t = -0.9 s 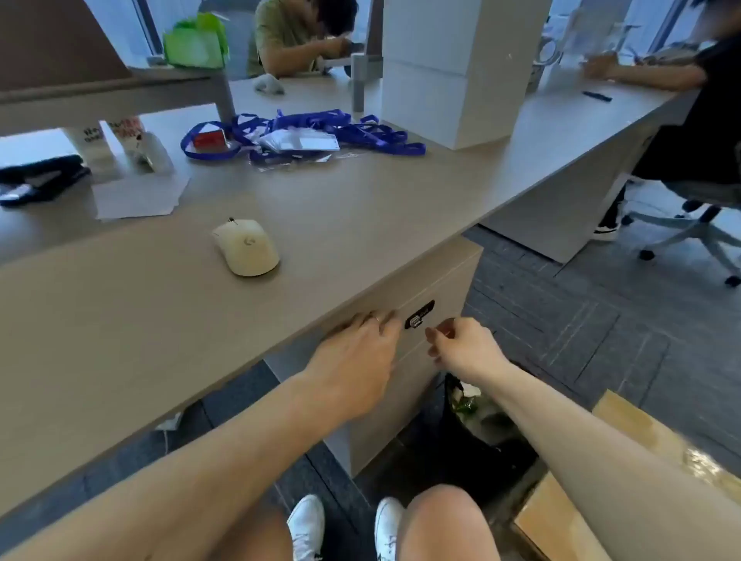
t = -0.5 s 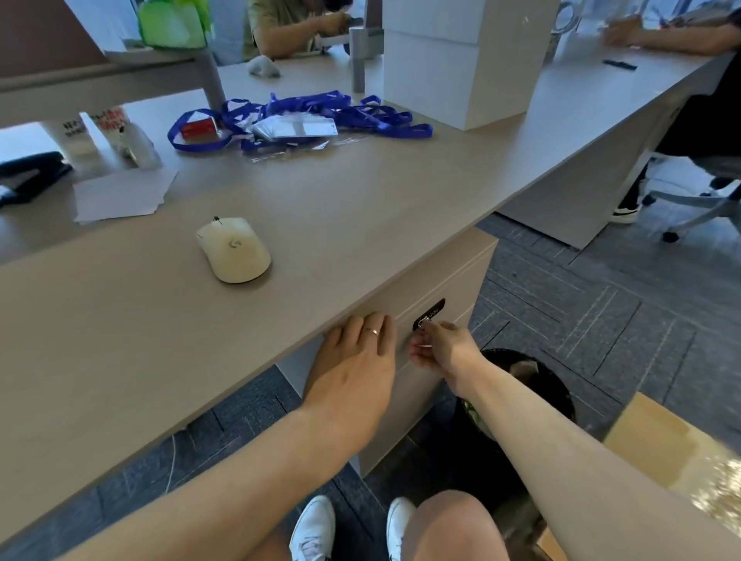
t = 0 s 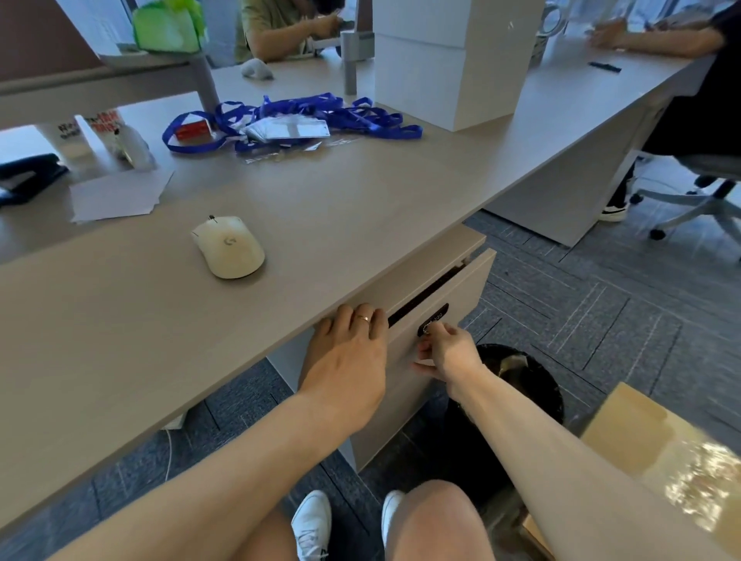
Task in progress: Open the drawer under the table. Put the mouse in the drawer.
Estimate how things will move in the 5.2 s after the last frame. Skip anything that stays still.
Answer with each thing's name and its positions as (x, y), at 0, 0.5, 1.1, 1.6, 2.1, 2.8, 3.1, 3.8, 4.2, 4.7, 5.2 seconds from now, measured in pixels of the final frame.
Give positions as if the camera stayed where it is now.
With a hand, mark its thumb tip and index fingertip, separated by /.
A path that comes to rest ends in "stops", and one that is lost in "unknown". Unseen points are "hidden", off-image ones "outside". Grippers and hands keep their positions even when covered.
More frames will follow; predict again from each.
white computer mouse: (228, 246) (228, 246) (228, 246) (228, 246) (228, 246) (195, 241) (242, 230) (505, 299) (475, 330) (441, 343) (448, 359)
light wooden drawer with black lock: (431, 323) (475, 375) (497, 397) (486, 385) stops
left hand: (366, 362)/(378, 308) (414, 365)/(381, 304) (425, 397)/(382, 307) (412, 348)/(401, 278) (87, 303)/(59, 252) (63, 335)/(65, 291) (146, 325)/(129, 276) (413, 373)/(392, 307) (430, 378)/(394, 294) (421, 383)/(388, 302) (422, 383)/(389, 300)
right hand: (429, 326)/(421, 335) (513, 390)/(498, 400) (555, 424)/(540, 440) (449, 428)/(443, 384) (218, 264)/(238, 227) (193, 259)/(187, 229) (255, 256)/(242, 223) (495, 317)/(492, 277) (471, 348)/(471, 313) (445, 365)/(433, 327) (440, 344)/(452, 290)

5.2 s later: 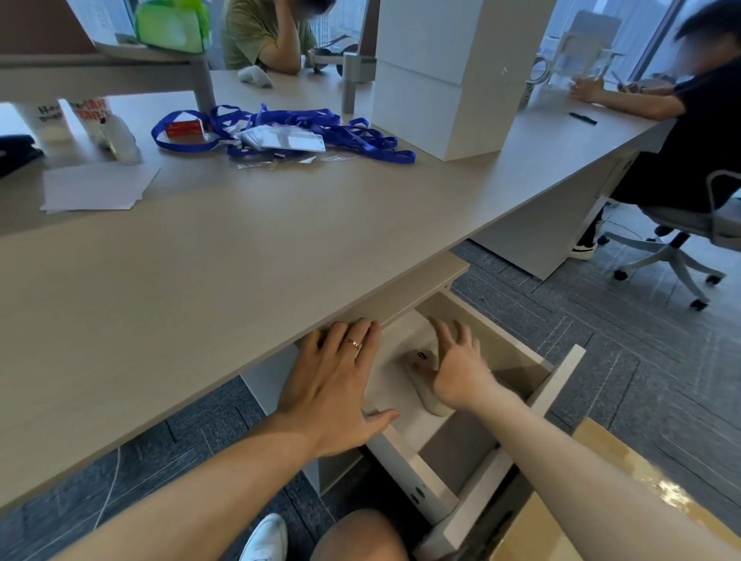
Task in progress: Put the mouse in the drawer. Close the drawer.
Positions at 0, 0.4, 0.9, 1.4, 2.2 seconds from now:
light wooden drawer with black lock: (472, 422) (471, 424) (455, 410) (428, 377) (407, 344)
left hand: (400, 408)/(373, 321) (415, 413)/(364, 320) (449, 426)/(366, 324) (425, 409)/(371, 325) (339, 393)/(362, 329)
right hand: (418, 368)/(434, 315) (517, 374)/(583, 355) (504, 370)/(517, 369) (455, 350)/(457, 348) (399, 341)/(420, 321)

